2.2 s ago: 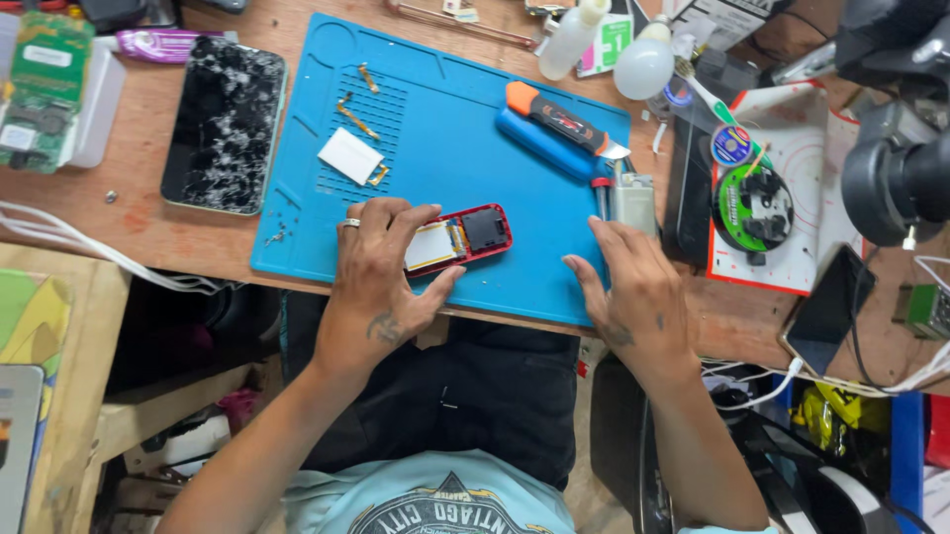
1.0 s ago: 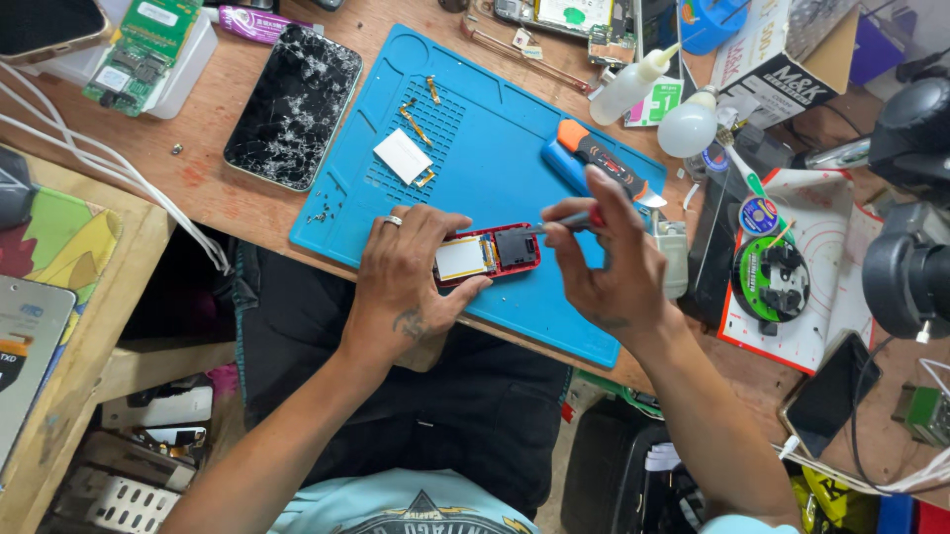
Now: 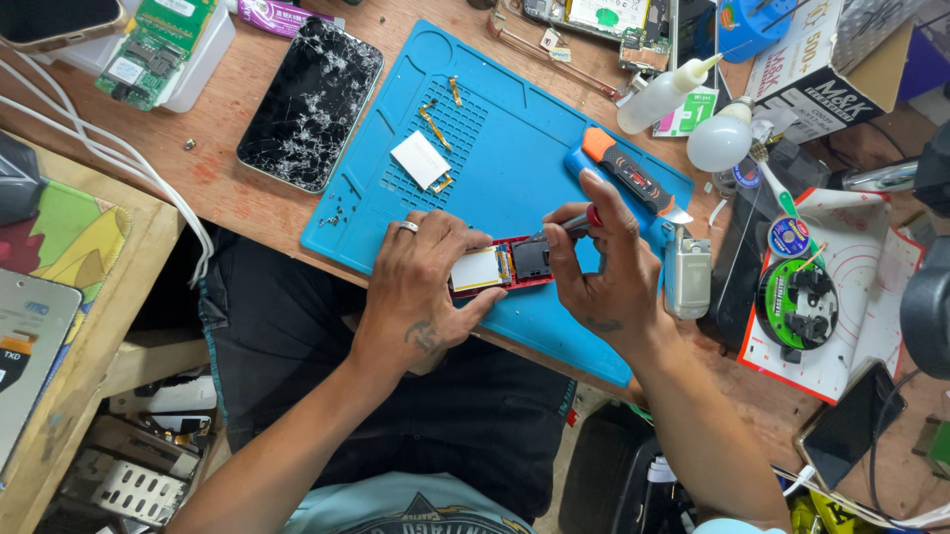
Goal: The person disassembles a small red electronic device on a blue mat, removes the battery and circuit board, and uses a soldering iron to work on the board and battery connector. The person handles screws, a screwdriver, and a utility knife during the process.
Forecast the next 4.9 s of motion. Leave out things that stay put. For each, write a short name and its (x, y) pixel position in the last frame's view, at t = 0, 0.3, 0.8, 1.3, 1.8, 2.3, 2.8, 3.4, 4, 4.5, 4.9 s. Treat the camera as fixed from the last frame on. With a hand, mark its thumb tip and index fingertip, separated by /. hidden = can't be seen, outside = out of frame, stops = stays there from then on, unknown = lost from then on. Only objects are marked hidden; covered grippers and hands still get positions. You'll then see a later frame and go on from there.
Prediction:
red plastic device housing: (502, 266) (504, 267) (502, 260) (505, 260) (504, 260) (504, 261) (507, 256) (521, 253) (530, 258) (527, 263) (518, 262)
red-capped precision screwdriver: (572, 224) (573, 228) (574, 215) (558, 217) (554, 227) (559, 230) (569, 216) (607, 215) (614, 215) (615, 223) (625, 221)
black plastic inner cover: (530, 260) (532, 261) (532, 253) (533, 253) (533, 254) (532, 255) (538, 250) (551, 248) (553, 252) stops
left hand: (499, 298)/(485, 244) (502, 301)/(487, 246) (503, 291)/(486, 237) (504, 292)/(491, 239) (501, 292)/(489, 238) (497, 294)/(485, 240) (500, 291)/(487, 230) (507, 254)/(496, 223) (536, 244)/(527, 237) (531, 243)/(526, 238) (400, 179)/(379, 180)
right hand: (548, 230)/(590, 177) (552, 230)/(594, 180) (543, 221)/(599, 162) (548, 235)/(564, 179) (557, 240)/(571, 203) (535, 244)/(574, 196) (555, 228)/(597, 171) (571, 230)/(635, 176) (585, 223)/(645, 176) (587, 228)/(648, 185) (600, 225)/(666, 184)

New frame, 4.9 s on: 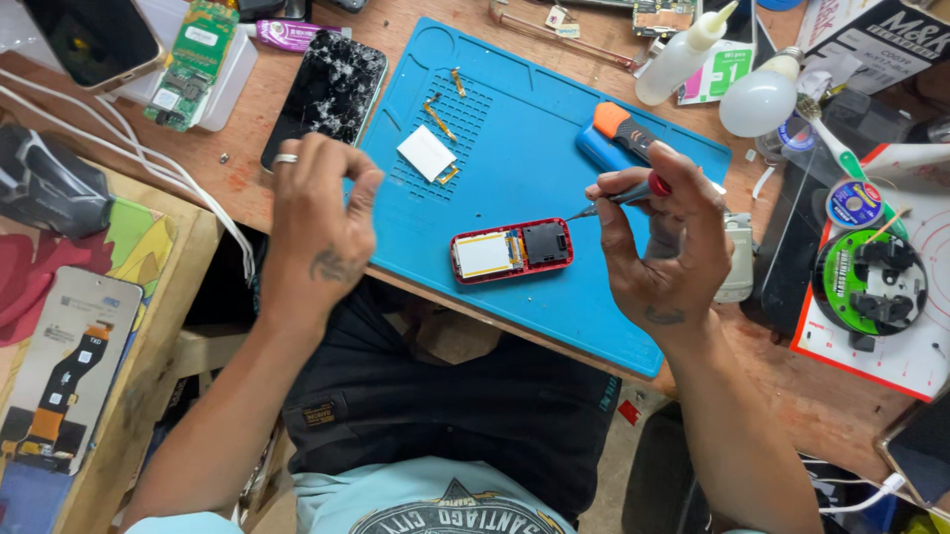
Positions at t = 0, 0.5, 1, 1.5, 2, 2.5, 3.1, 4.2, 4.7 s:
red-capped precision screwdriver: (620, 199) (612, 204) (591, 215) (592, 209) (581, 219) (579, 223) (585, 216) (622, 203) (625, 202)
left hand: (383, 174)/(364, 176) (392, 204)/(390, 191) (525, 277)/(521, 220) (526, 274)/(518, 211) (525, 271)/(516, 211) (527, 271)/(516, 213) (526, 268)/(511, 214) (533, 261)/(532, 244) (567, 252)/(556, 245)
right hand: (596, 205)/(657, 151) (588, 206)/(638, 150) (572, 225)/(602, 172) (570, 218)/(602, 163) (570, 232)/(583, 196) (579, 235)/(591, 192) (582, 226)/(606, 169) (627, 186)/(654, 145) (625, 184)/(649, 143)

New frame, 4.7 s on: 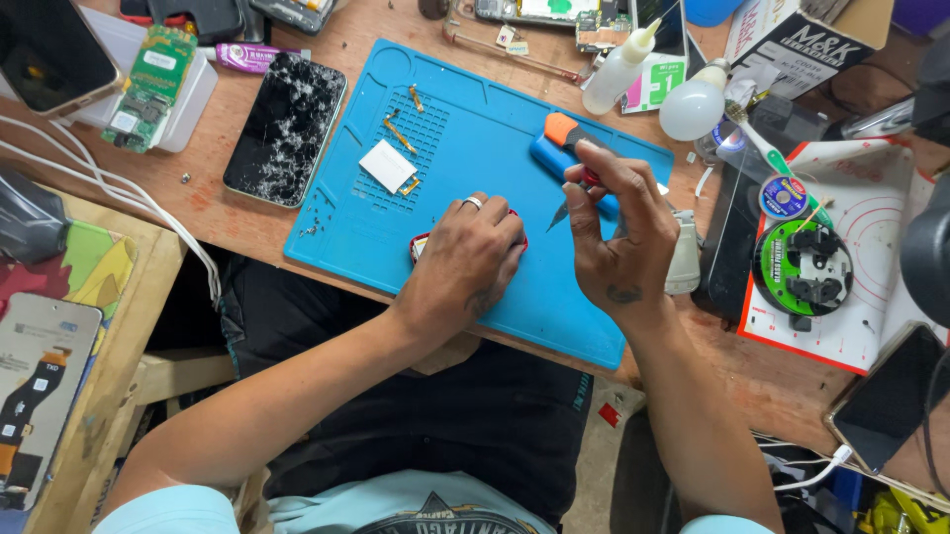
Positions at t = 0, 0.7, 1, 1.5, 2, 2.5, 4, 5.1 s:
red plastic device housing: (468, 240) (426, 242) (424, 240) (471, 238) (471, 238) (471, 241) (488, 246) (481, 247)
red-capped precision screwdriver: (568, 202) (569, 194) (572, 194) (584, 170) (564, 179) (550, 201) (563, 189) (563, 189)
black plastic inner cover: hidden hidden hidden (504, 225) (504, 225) (501, 229) (548, 221) (678, 250)
small circuit board with white panel: hidden hidden hidden (448, 243) (448, 243) (455, 246) (468, 249) (455, 252)
left hand: (522, 252)/(513, 246) (518, 245)/(513, 235) (519, 242)/(513, 229) (383, 163)/(375, 164) (302, 207)/(302, 201) (478, 281)/(459, 211) (488, 281)/(475, 210) (465, 260)/(456, 225)
right hand: (567, 186)/(583, 147) (573, 177)/(584, 134) (575, 173)/(585, 130) (575, 178)/(589, 124) (550, 193)/(548, 149) (541, 205)/(541, 178) (547, 230)/(556, 204) (681, 253)/(696, 247)

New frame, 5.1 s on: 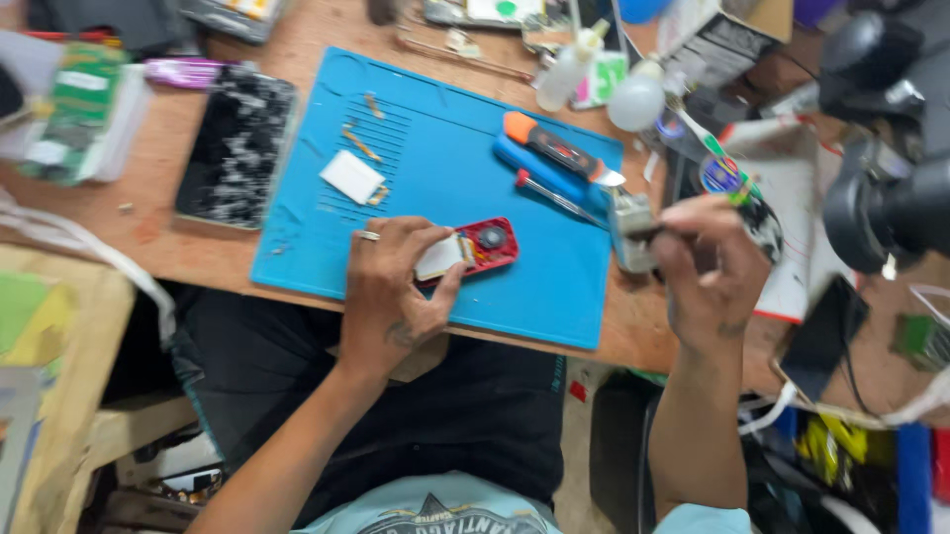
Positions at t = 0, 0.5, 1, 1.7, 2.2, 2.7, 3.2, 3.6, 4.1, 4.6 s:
red plastic device housing: (468, 251) (456, 259) (467, 261) (465, 250) (462, 249) (464, 252) (461, 256) (468, 254) (588, 424) hidden
small circuit board with white panel: (442, 258) (431, 265) (439, 267) (442, 260) (438, 258) (436, 265) (411, 252) (399, 235) (392, 241) (384, 239)
small round black speaker: (491, 236) (488, 242) (496, 247) (485, 233) (482, 231) (479, 233) (442, 219) (410, 206) stops
left hand: (456, 265)/(445, 232) (454, 284)/(449, 250) (456, 284)/(450, 242) (464, 284)/(451, 233) (461, 277)/(441, 230) (466, 285)/(447, 228) (429, 248)/(408, 236) (391, 223)/(376, 214) (376, 234)/(363, 217) (376, 236)/(358, 221)
right hand: (657, 237)/(669, 230) (637, 388)/(633, 384) (611, 362)/(615, 347) (553, 293)/(555, 257) (501, 254)/(482, 207) (500, 255)/(500, 226) (493, 286)/(482, 216) (500, 282)/(496, 216) (616, 466)/(629, 396) (633, 363)/(649, 364)

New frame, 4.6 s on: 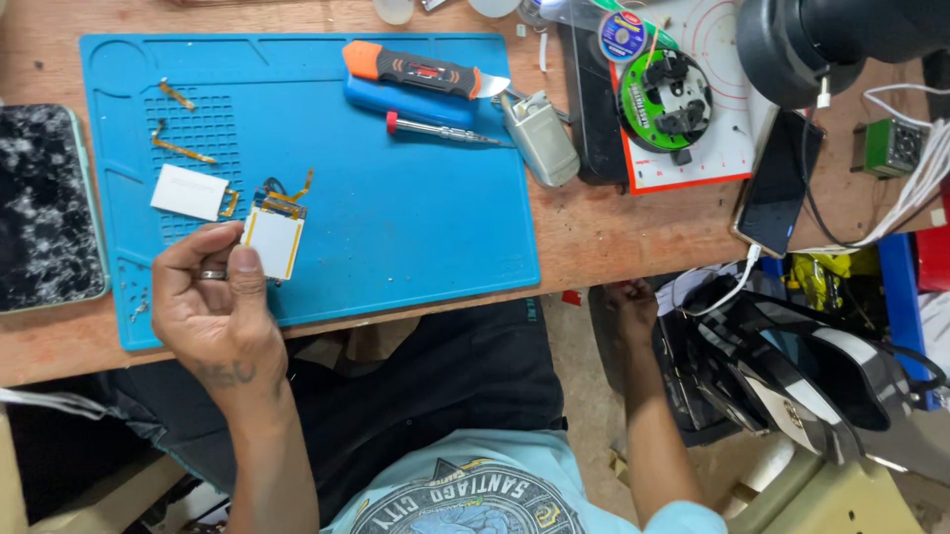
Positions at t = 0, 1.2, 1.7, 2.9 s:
small circuit board with white panel: (273, 240) (351, 241) (371, 202) (388, 207)
small round black speaker: (272, 190) (291, 192) (310, 211) (319, 233)
left hand: (250, 246)/(223, 235) (342, 255)/(305, 215) (361, 242)/(352, 218) (338, 245)/(328, 201)
right hand: (604, 263)/(620, 257) (440, 301)/(430, 253) (392, 243)/(378, 186) (396, 179)/(384, 168)

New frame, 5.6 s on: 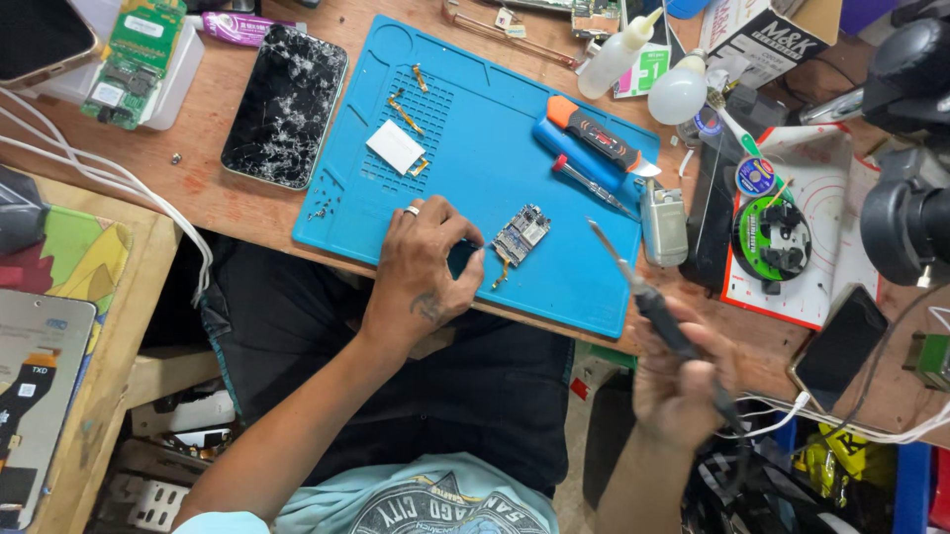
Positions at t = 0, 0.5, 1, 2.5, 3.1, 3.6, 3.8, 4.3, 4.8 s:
grey soldering iron: (663, 323) (607, 317) (606, 316) stops
right hand: (702, 371)/(696, 333) (591, 319)/(607, 303) (590, 306)/(604, 304) (584, 313)/(600, 305) stops

